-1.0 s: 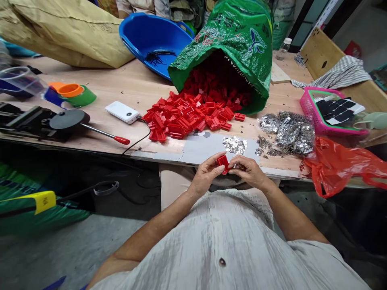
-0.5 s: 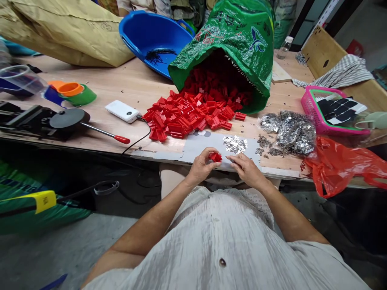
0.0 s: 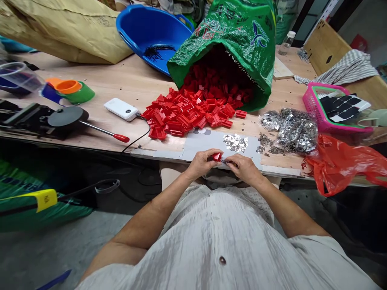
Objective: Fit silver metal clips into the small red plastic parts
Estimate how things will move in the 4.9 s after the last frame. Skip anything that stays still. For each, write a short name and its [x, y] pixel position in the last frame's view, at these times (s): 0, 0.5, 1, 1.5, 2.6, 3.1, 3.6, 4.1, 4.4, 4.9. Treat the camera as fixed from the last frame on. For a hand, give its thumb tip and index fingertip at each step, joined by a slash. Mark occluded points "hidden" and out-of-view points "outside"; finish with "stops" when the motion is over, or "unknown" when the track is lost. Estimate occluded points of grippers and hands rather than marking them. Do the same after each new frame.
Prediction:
small red plastic part: hidden hidden hidden hidden hidden hidden [212, 123] [208, 141] [213, 149] [228, 166]
small thin screwdriver: [230, 164] [226, 163] hidden hidden [270, 153] [270, 154] [268, 153] [262, 155] [253, 155] [240, 159]
left hand: [221, 163]/[223, 154] [221, 164]/[223, 156] [217, 157]/[213, 159] [217, 156]/[218, 162] [227, 170]/[228, 170] [215, 129]/[216, 123] [212, 128]/[211, 126] [211, 147]/[207, 147] [213, 155]/[212, 150] [225, 164]/[223, 158]
right hand: [228, 164]/[224, 162] [226, 164]/[222, 164] [226, 168]/[219, 158] [226, 165]/[219, 160] [268, 154]/[266, 154] [267, 155]/[265, 152] [262, 155]/[261, 153] [257, 156]/[256, 155] [245, 158]/[245, 158] [232, 163]/[231, 163]

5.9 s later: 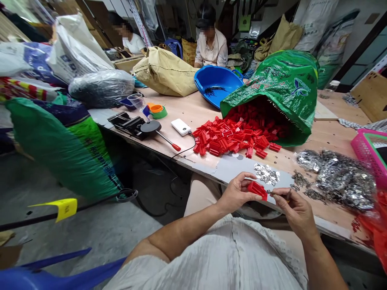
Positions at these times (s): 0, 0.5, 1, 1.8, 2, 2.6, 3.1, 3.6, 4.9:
small red plastic part: [258, 190] [258, 188] [257, 185] [259, 190] [260, 190] [256, 201] [255, 200] [248, 186] [254, 181]
small thin screwdriver: [279, 194] [280, 193] [281, 190] [281, 192] [282, 188] [270, 197] [269, 197] [270, 172] [265, 189]
left hand: [265, 201]/[257, 182] [265, 196]/[263, 183] [260, 191]/[259, 179] [262, 196]/[263, 186] [263, 197]/[264, 187] [261, 206]/[264, 198] [257, 208]/[254, 195] [251, 192]/[247, 180] [255, 184]/[256, 171]
right hand: [275, 197]/[274, 194] [275, 197]/[274, 194] [276, 191]/[274, 191] [271, 193]/[265, 191] [270, 191]/[270, 192] [262, 201]/[265, 199] [263, 203]/[262, 197] [269, 174]/[268, 174] [263, 191]/[259, 191]

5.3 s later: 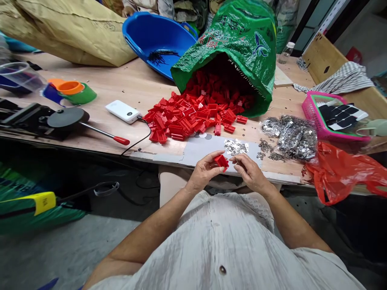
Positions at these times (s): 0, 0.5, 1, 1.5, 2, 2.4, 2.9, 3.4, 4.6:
small red plastic part: [222, 162] [218, 161] [218, 161] [218, 161] [221, 165] [223, 169] [222, 167] [222, 166] [220, 178]
small thin screwdriver: [237, 163] [233, 167] [230, 167] [227, 166] hidden hidden hidden hidden hidden
left hand: [224, 169]/[224, 152] [221, 168]/[225, 160] [222, 168]/[224, 160] [221, 168]/[224, 160] [220, 161]/[216, 166] [221, 162]/[220, 168] [220, 163]/[215, 169] [222, 164]/[215, 169] [219, 173]/[219, 175]
right hand: [235, 166]/[230, 162] [230, 168]/[225, 166] [229, 168]/[224, 168] [227, 168]/[224, 167] [229, 171]/[222, 160] [231, 170]/[223, 165] [233, 168]/[231, 174] [228, 169]/[227, 179] [226, 177]/[227, 179]

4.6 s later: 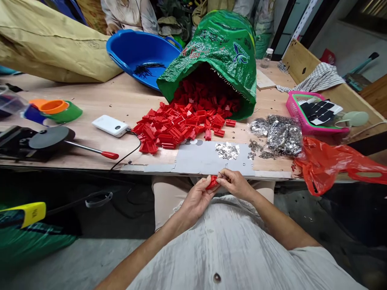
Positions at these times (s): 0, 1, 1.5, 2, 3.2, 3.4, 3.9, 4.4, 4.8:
small red plastic part: [219, 133] [219, 133] [217, 131] [214, 167] [214, 171] [216, 172] [220, 178] [221, 178] [220, 182]
small thin screwdriver: hidden hidden hidden [233, 169] [255, 160] [249, 163] [232, 172] [237, 166] [231, 169]
left hand: [212, 177]/[212, 179] [209, 185]/[208, 180] [216, 182]/[218, 180] [216, 168]/[213, 158] [212, 171]/[218, 162] [214, 170]/[220, 164] [219, 174]/[218, 170] [220, 174]/[220, 171] [222, 175]/[223, 175]
right hand: [218, 180]/[220, 182] [236, 152]/[236, 153] [222, 137]/[220, 134] [228, 171]/[226, 166] [253, 160]/[251, 160] [242, 164]/[242, 164] [228, 173]/[223, 174] [229, 170]/[228, 170] [225, 177]/[229, 175]

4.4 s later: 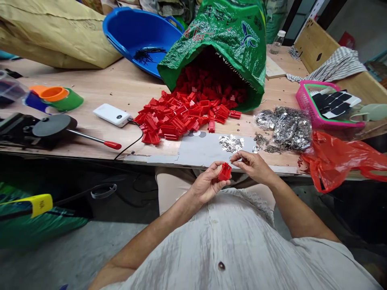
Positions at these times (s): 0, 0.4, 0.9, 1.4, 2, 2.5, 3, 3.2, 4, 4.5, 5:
small red plastic part: [225, 172] [224, 175] [222, 170] [220, 175] [204, 165] [205, 159] [208, 160] [211, 160] stops
small thin screwdriver: [241, 160] [235, 162] [240, 163] [236, 167] [223, 140] [228, 144] [227, 161] [228, 162] hidden hidden hidden
left hand: [223, 167]/[223, 164] [226, 168]/[226, 168] [229, 177]/[229, 166] [224, 181]/[222, 172] [207, 167]/[207, 153] [207, 161]/[206, 149] [210, 160]/[210, 147] [212, 161]/[213, 148] [217, 165]/[217, 152] [217, 163]/[219, 153] [215, 161]/[217, 151]
right hand: [233, 163]/[231, 164] [228, 170]/[233, 169] [229, 168]/[233, 166] [227, 175]/[227, 169] [222, 143]/[220, 143] [221, 148]/[220, 148] [218, 164]/[217, 166] [219, 167]/[217, 165] [223, 168]/[214, 169] [223, 170]/[216, 173] [224, 168]/[217, 172]

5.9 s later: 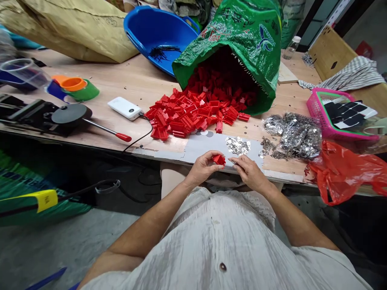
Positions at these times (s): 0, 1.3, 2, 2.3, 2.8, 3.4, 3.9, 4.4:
small red plastic part: [219, 160] [218, 162] [221, 166] [224, 168] [221, 177] hidden hidden hidden
small red plastic part: [219, 127] [219, 127] [219, 127] [219, 127] [219, 127] [220, 124] [220, 148] [223, 166]
small thin screwdriver: [236, 164] [233, 162] [244, 156] [249, 154] [256, 150] [244, 150] [233, 150] [273, 153]
left hand: [224, 167]/[223, 156] [224, 168]/[223, 159] [218, 159]/[219, 162] [220, 160]/[219, 168] [220, 176]/[220, 174] [220, 176]/[217, 174] [218, 159]/[220, 154] [225, 166]/[223, 160]
right hand: [234, 166]/[228, 161] [232, 165]/[228, 163] [228, 169]/[222, 162] [230, 167]/[223, 163] [251, 149]/[248, 145] [217, 128]/[223, 124] [224, 150]/[226, 155] [270, 154]/[266, 153]

